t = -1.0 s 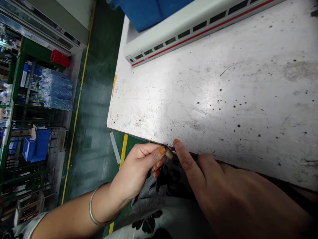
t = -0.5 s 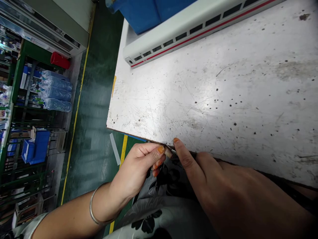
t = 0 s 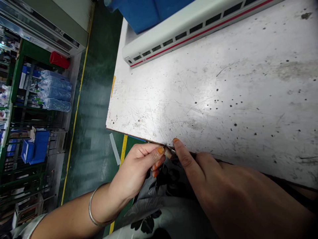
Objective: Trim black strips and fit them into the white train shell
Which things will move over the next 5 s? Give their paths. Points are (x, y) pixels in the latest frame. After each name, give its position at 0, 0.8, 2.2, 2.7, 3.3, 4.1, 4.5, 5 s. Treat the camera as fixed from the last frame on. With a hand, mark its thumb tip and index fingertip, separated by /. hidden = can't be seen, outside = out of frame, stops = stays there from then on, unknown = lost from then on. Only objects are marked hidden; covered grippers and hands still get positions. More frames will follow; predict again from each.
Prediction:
right hand: (203, 171)/(177, 143) (199, 172)/(177, 144) (200, 175)/(177, 144) (200, 177)/(177, 145) (204, 178)/(177, 144) (206, 182)/(176, 145) (198, 176)/(177, 144) (203, 179)/(176, 144)

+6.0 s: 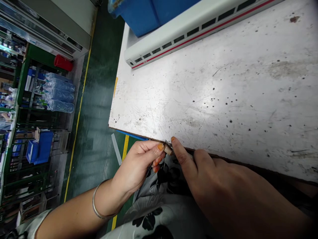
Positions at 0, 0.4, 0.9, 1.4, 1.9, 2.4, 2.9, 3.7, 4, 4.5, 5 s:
black strip: (143, 184) (143, 185) (142, 187) (126, 211) outside outside (135, 178) (147, 180) (147, 179) (147, 180) (147, 177)
craft knife: (170, 145) (170, 146) (170, 146) (178, 148) (178, 152) (183, 170) (196, 171) (172, 150) (170, 150) stops
left hand: (166, 143)/(161, 163) (167, 144)/(161, 163) (165, 142)/(158, 163) (153, 150)/(159, 171) (142, 169)/(154, 199) unknown
right hand: (195, 170)/(175, 141) (200, 175)/(176, 142) (199, 174)/(176, 142) (205, 167)/(177, 138) (193, 168)/(177, 138) (198, 195)/(178, 150) (209, 188)/(194, 148) (198, 172)/(173, 145) (195, 171)/(172, 145) (197, 172)/(170, 147) (196, 169)/(171, 144)

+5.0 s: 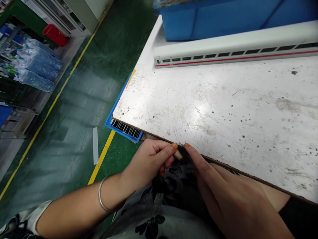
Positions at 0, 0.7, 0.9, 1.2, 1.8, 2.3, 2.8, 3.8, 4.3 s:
black strip: (157, 178) (150, 177) (152, 178) (157, 172) (159, 170) (158, 170) (159, 169) (158, 171) (156, 179)
left hand: (180, 144)/(179, 163) (179, 144)/(176, 164) (181, 146)/(177, 164) (182, 150)/(175, 165) (183, 146)/(176, 165) (183, 146)/(172, 166) stops
right hand: (209, 175)/(190, 147) (212, 174)/(194, 146) (211, 176)/(193, 147) (215, 181)/(194, 150) (221, 185)/(191, 149) (216, 182)/(192, 147) (215, 184)/(195, 148) (218, 181)/(191, 147) (219, 184)/(195, 146)

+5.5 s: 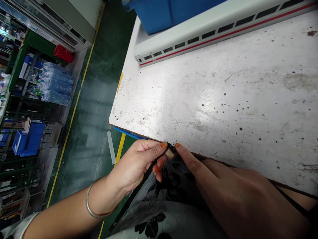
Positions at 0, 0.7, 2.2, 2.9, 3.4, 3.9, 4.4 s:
black strip: (142, 182) (142, 180) (128, 194) hidden hidden hidden hidden
craft knife: (174, 151) (174, 151) (189, 152) outside stops
left hand: (168, 143)/(162, 167) (169, 144)/(161, 166) (162, 144)/(170, 165) unknown
right hand: (209, 184)/(180, 147) (203, 183)/(178, 147) (227, 183)/(193, 142) unknown

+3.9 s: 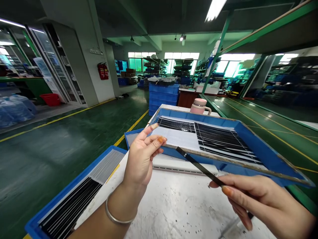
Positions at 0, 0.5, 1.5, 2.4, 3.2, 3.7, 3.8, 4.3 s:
black strip: (211, 177) (212, 178) (210, 179) (210, 179) (210, 180) (211, 180) (210, 180) (199, 171)
left hand: (164, 136)/(156, 125) (173, 142)/(166, 128) (184, 154)/(172, 131) (187, 159)/(175, 133) (186, 157)/(174, 133) (186, 158)/(174, 134) (186, 157)/(176, 133) (144, 171)/(147, 162)
right hand: (221, 186)/(208, 190) (224, 189)/(210, 192) (224, 190)/(210, 195) (219, 189)/(206, 191) (223, 190)/(210, 195) (222, 191)/(210, 196) (221, 185)/(218, 202) (209, 176)/(205, 176)

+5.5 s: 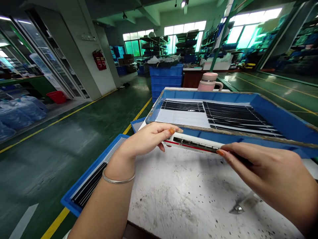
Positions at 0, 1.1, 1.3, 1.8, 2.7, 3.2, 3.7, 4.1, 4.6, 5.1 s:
white train shell: (201, 144) (225, 136) (252, 118) (265, 127) (291, 120) (242, 122) (232, 124) (232, 124) (228, 125) (219, 116)
black strip: (208, 148) (224, 139) (251, 120) (259, 129) (285, 123) (242, 123) (232, 123) (232, 124) (229, 124) (220, 116)
left hand: (179, 132)/(185, 132) (177, 129)/(179, 124) (180, 123)/(181, 115) (185, 126)/(181, 117) (188, 122)/(177, 113) (181, 120)/(171, 111) (179, 121)/(169, 113) (178, 119)/(170, 111) (178, 121)/(168, 113) (170, 113)/(163, 105)
right hand: (224, 154)/(222, 154) (252, 160)/(251, 156) (226, 151)/(215, 145) (306, 119)/(283, 115) outside outside/(313, 116) (297, 124)/(301, 119) (296, 125)/(305, 123) (288, 126)/(294, 119) outside

